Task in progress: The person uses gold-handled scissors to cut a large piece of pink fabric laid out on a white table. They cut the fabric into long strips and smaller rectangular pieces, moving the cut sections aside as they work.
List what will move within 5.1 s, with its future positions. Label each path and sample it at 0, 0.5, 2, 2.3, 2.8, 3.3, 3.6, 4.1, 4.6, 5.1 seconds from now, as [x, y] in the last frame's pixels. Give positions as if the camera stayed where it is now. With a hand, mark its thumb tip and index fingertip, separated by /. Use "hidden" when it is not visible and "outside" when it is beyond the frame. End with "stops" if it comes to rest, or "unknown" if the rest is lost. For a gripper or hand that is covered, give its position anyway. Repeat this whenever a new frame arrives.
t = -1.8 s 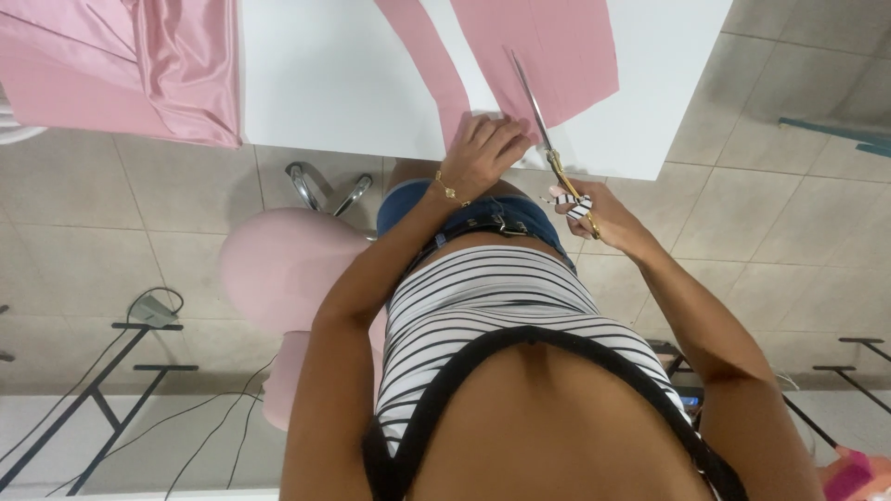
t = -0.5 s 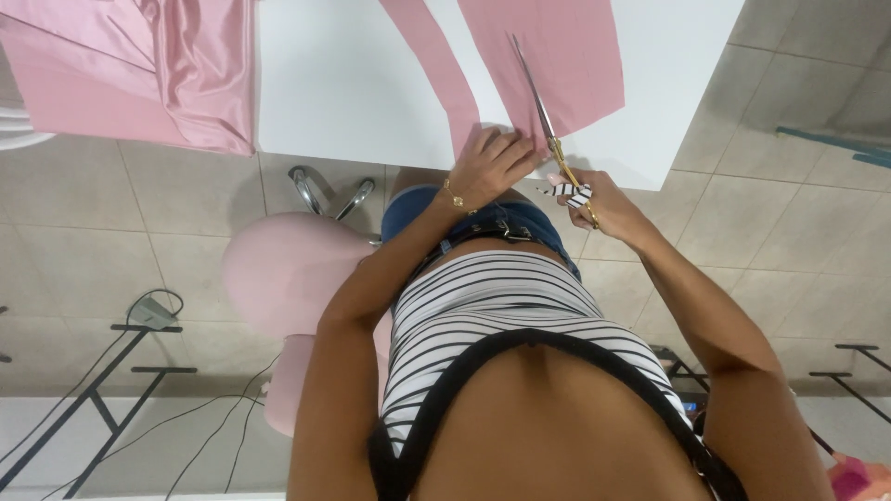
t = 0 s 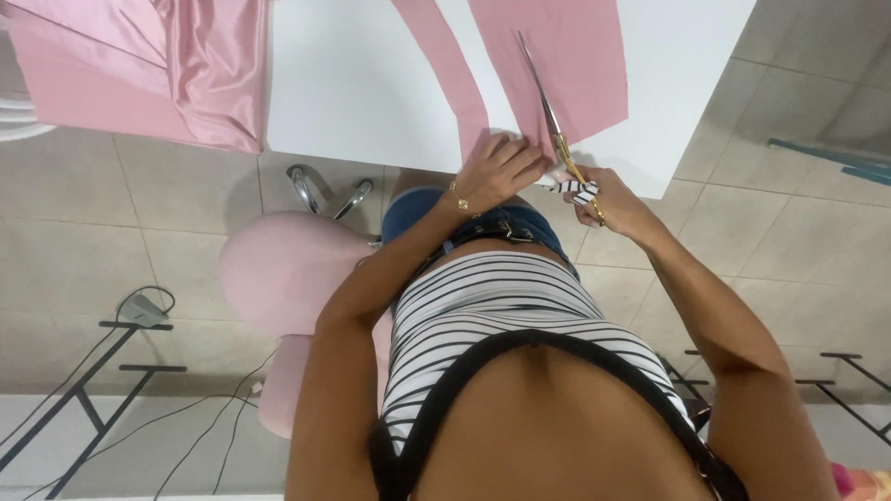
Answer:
gold-handled scissors: [558, 139] [556, 131] [542, 87] [539, 89] [538, 78] [537, 69] [541, 71] [536, 71] [530, 56] [522, 40]
long pink fabric panel: [554, 61] [553, 57] [560, 31] [562, 31] [560, 26] [553, 20] [550, 13] [551, 12] [548, 8] outside
left hand: [543, 168]/[547, 160] [542, 171]/[548, 163] [540, 171]/[545, 172] [541, 173]/[543, 174] [540, 174]/[539, 175] [540, 177]/[541, 177] [534, 165]/[552, 153] [530, 187]/[555, 142] [532, 193]/[552, 148] [535, 196]/[550, 152]
right hand: [563, 197]/[566, 201] [559, 185]/[564, 192] [529, 129]/[550, 166] [530, 142]/[545, 170] [534, 132]/[540, 153] [539, 126]/[540, 137] [541, 128]/[542, 140] [530, 132]/[536, 141] [544, 129]/[534, 118] [539, 115]/[526, 100]

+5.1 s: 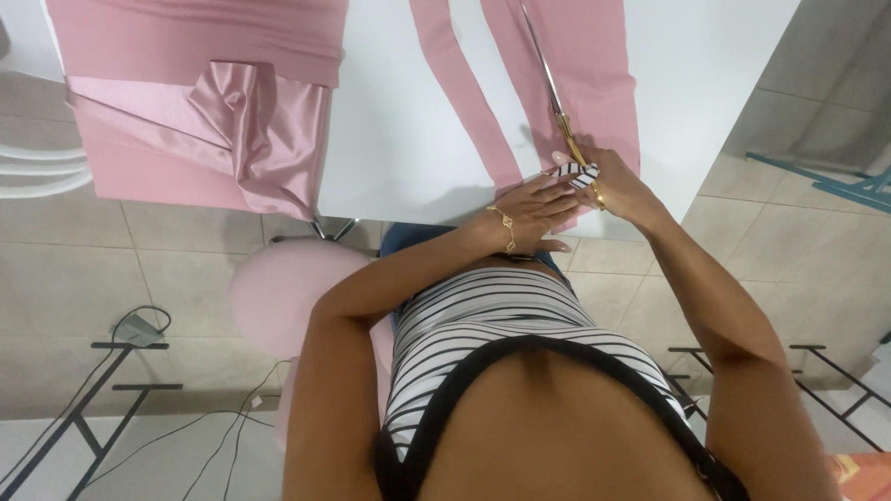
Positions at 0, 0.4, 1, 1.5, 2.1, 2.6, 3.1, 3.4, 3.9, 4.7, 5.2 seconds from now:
gold-handled scissors: [564, 122] [558, 110] [553, 104] [560, 109] [565, 97] [559, 86] [551, 60] [550, 51] [556, 54] [538, 20] [537, 15]
long pink fabric panel: [575, 77] [572, 68] [572, 70] [573, 62] [576, 53] [576, 62] [570, 46] [568, 43] [569, 34] [561, 22] [578, 23]
left hand: [570, 253]/[579, 209] [569, 258]/[578, 211] [577, 258]/[595, 207] [564, 235]/[590, 193] [561, 247]/[583, 203] [568, 252]/[591, 202] [567, 257]/[593, 199] [565, 261]/[584, 208] [574, 263]/[601, 209] [540, 203]/[581, 170] [550, 213]/[586, 179]
right hand: [580, 189]/[566, 172] [567, 183]/[562, 163] [555, 171]/[555, 160] [570, 189]/[559, 170] [566, 154]/[566, 159] [568, 161]/[566, 153] [545, 130]/[551, 135] [542, 120]/[553, 126] [559, 136]/[559, 119] [520, 79]/[543, 83] [526, 55]/[544, 84]

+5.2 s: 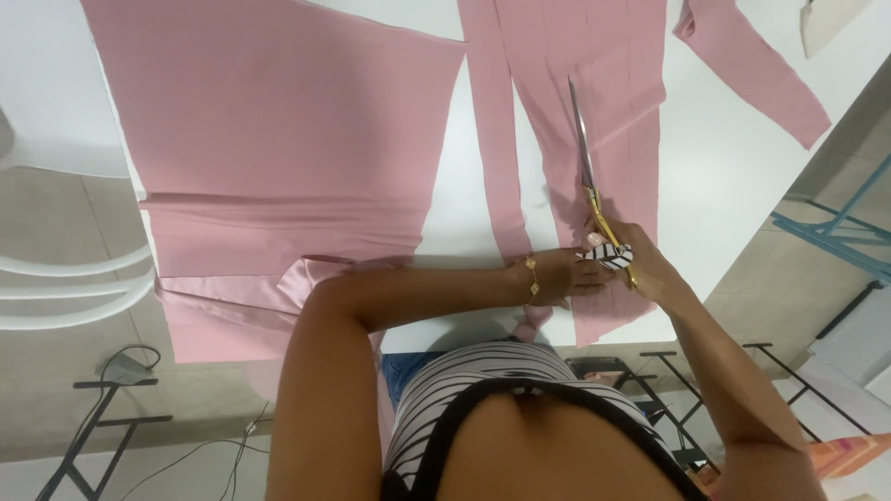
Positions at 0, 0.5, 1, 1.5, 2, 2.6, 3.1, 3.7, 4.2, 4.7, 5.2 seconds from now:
gold-handled scissors: [590, 195] [595, 182] [594, 158] [595, 145] [597, 121] [603, 100] [603, 79] [597, 62] [600, 41] [596, 51] [605, 78]
long pink fabric panel: [604, 146] [607, 144] [610, 142] [614, 144] [609, 141] [605, 141] [610, 135] [612, 132] [613, 129] [629, 157] [625, 165]
left hand: [574, 318]/[608, 290] [583, 313]/[616, 290] [575, 315]/[616, 291] [577, 310]/[620, 291] [577, 307]/[621, 287] [581, 303]/[620, 290] [586, 311]/[626, 292] [591, 311]/[629, 289] [587, 313]/[627, 287] outside outside
right hand: [580, 233]/[593, 254] [588, 217]/[597, 236] [583, 201]/[601, 232] [581, 188]/[595, 220] [587, 175]/[593, 202] [584, 144]/[607, 193] [590, 138]/[608, 166] [582, 131]/[598, 157] [585, 109]/[584, 126] [588, 122]/[589, 115] [604, 124]/[579, 146]

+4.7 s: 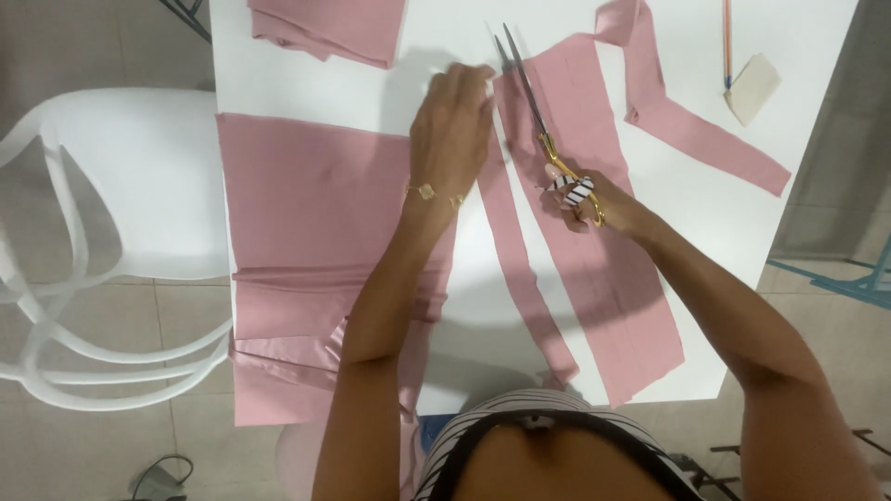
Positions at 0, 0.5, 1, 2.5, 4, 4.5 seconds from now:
gold-handled scissors: [547, 143] [553, 159] [556, 162] [550, 157] [615, 307] [629, 392]
long pink fabric panel: [590, 216] [590, 223] [585, 228] [587, 231] [618, 251] [618, 251]
straight pink fabric strip: hidden hidden hidden hidden [534, 253] [498, 259]
left hand: [485, 96]/[488, 78] [529, 109]/[520, 81] [518, 110]/[506, 117] [514, 110]/[499, 123] [579, 186]/[584, 163] [475, 89]/[492, 58]
right hand: [551, 192]/[552, 188] [558, 190]/[545, 209] [554, 204]/[546, 205] [552, 201]/[552, 204] [576, 367]/[602, 358] [599, 421]/[604, 410]

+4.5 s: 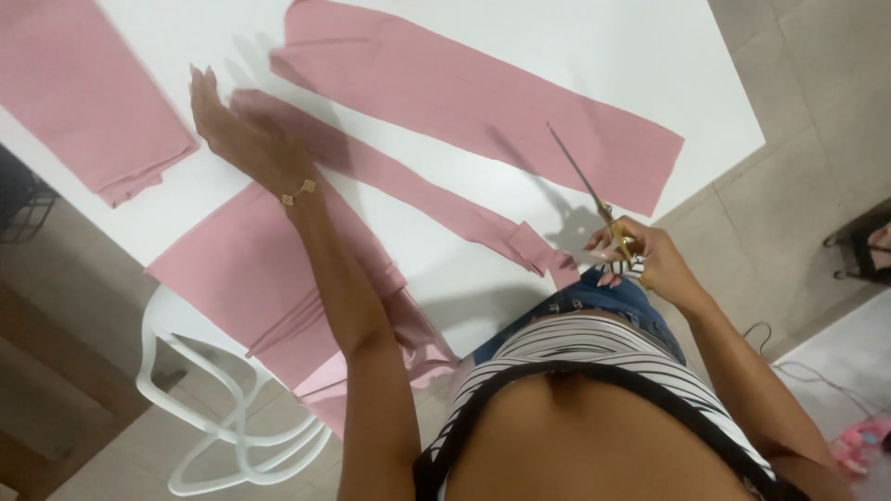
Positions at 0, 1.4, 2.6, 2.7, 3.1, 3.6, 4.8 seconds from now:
gold-handled scissors: [607, 216] [721, 157] [500, 8] [503, 9] [442, 19] [418, 15] [636, 20]
long pink fabric panel: [487, 107] [547, 116] [510, 88] stops
left hand: [229, 105]/[205, 76] [358, 78]/[325, 33] [347, 16]/outside [350, 20]/outside [359, 29]/outside [365, 32]/outside [303, 11]/outside
right hand: [593, 263]/[595, 248] [734, 196]/[734, 145] [552, 27]/[531, 37] [593, 10]/[535, 32] [484, 46]/[480, 47] [461, 42]/[459, 43] [631, 82]/[636, 67]

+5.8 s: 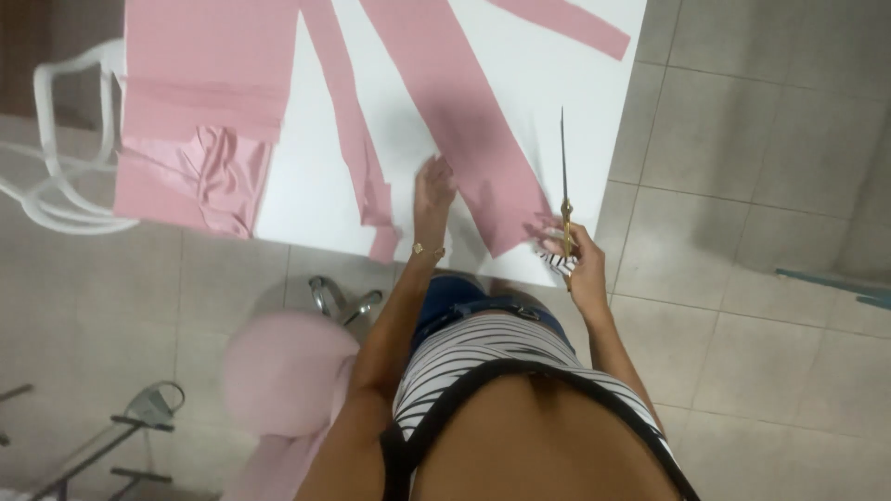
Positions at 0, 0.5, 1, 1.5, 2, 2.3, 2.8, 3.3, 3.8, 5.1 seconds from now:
gold-handled scissors: [567, 210] [586, 323] [535, 295] [523, 282] [517, 274] [522, 279] [517, 270] [508, 258] [506, 248] [493, 227]
long pink fabric panel: [454, 100] [499, 188] [501, 201] [505, 207] [503, 209] [503, 208] [501, 208] [498, 207] [501, 204] [503, 194]
left hand: [451, 179]/[429, 154] [505, 250]/[507, 251] [507, 250]/[506, 256] [505, 249]/[508, 253] [504, 252]/[507, 254] [504, 252]/[507, 255] [499, 252]/[502, 257] [497, 254]/[500, 260] [493, 255]/[497, 262] [496, 263]/[501, 268]
right hand: [540, 242]/[550, 222] [585, 361]/[588, 350] [558, 348]/[530, 327] [523, 328]/[527, 317] [521, 323]/[520, 312] [520, 330]/[521, 312] [514, 298]/[529, 314] [504, 282]/[521, 302] [502, 274]/[518, 293] [492, 252]/[509, 273]

